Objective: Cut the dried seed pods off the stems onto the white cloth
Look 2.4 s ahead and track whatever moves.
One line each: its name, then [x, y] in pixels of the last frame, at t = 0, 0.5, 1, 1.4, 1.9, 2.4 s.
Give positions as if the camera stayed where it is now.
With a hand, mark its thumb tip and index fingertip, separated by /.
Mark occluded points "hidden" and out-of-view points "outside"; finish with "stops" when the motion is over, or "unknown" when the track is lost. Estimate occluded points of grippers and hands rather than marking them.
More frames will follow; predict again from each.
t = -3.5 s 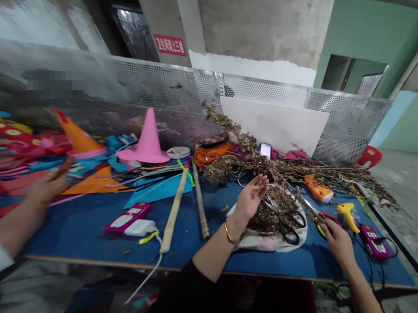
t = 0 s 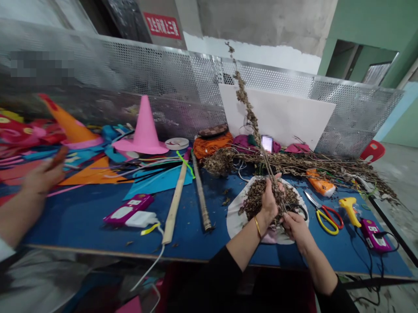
left hand: [270, 178]/[280, 176] [275, 180]/[275, 186] [277, 179]/[276, 185] [280, 184]/[279, 188] [283, 190]/[282, 192] [282, 191]/[280, 195]
right hand: [283, 213]/[282, 222] [283, 211]/[281, 220] [286, 210]/[285, 218] [289, 210]/[287, 215] [291, 209]/[289, 212] [295, 208]/[293, 209]

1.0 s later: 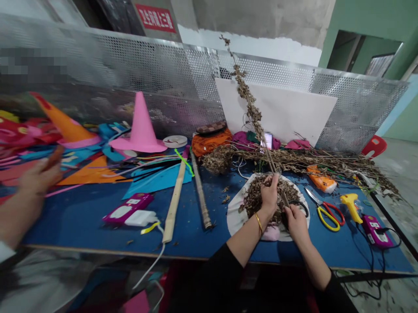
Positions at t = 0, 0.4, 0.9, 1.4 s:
left hand: [277, 176]/[276, 182] [280, 181]/[279, 186] [283, 187]/[282, 189] [282, 188]/[280, 192]
right hand: [286, 207]/[285, 215] [289, 207]/[287, 212] [292, 206]/[289, 209] [296, 205]/[293, 206]

